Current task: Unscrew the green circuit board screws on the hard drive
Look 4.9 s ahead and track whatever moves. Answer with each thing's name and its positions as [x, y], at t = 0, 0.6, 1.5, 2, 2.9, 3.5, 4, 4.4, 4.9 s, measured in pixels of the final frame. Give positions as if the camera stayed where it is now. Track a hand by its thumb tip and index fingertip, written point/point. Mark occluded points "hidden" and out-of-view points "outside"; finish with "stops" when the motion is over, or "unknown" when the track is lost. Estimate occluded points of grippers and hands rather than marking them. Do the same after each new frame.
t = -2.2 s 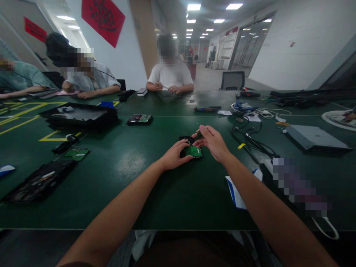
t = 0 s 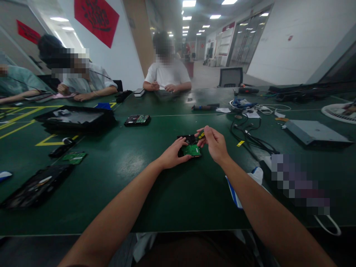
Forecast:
right hand: [206, 127]/[198, 132] [203, 130]/[194, 131] [201, 129]/[194, 131] [204, 128]/[197, 131] [197, 135]/[203, 120] [196, 138]/[199, 121] [196, 137]/[198, 121] stops

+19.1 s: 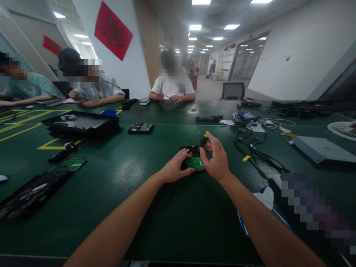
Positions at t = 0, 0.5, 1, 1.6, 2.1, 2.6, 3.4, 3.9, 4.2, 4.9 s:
right hand: [202, 149]/[207, 132] [202, 149]/[206, 132] [202, 149]/[206, 132] [202, 148]/[206, 133] [203, 148]/[207, 132] [203, 147]/[206, 133] [203, 136]/[203, 132] [201, 149]/[202, 134] stops

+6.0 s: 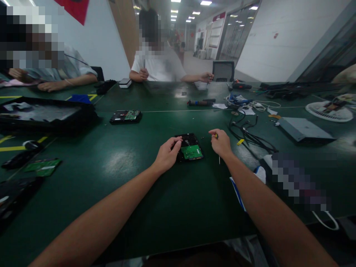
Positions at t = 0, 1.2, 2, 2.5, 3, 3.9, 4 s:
left hand: [180, 142]/[184, 140] [192, 156]/[191, 147] [193, 159]/[192, 145] stops
right hand: [214, 135]/[209, 132] [205, 139]/[204, 140] [204, 138]/[203, 139] [204, 138]/[202, 139] [203, 141]/[202, 142] [199, 143]/[198, 145] [199, 143]/[198, 145]

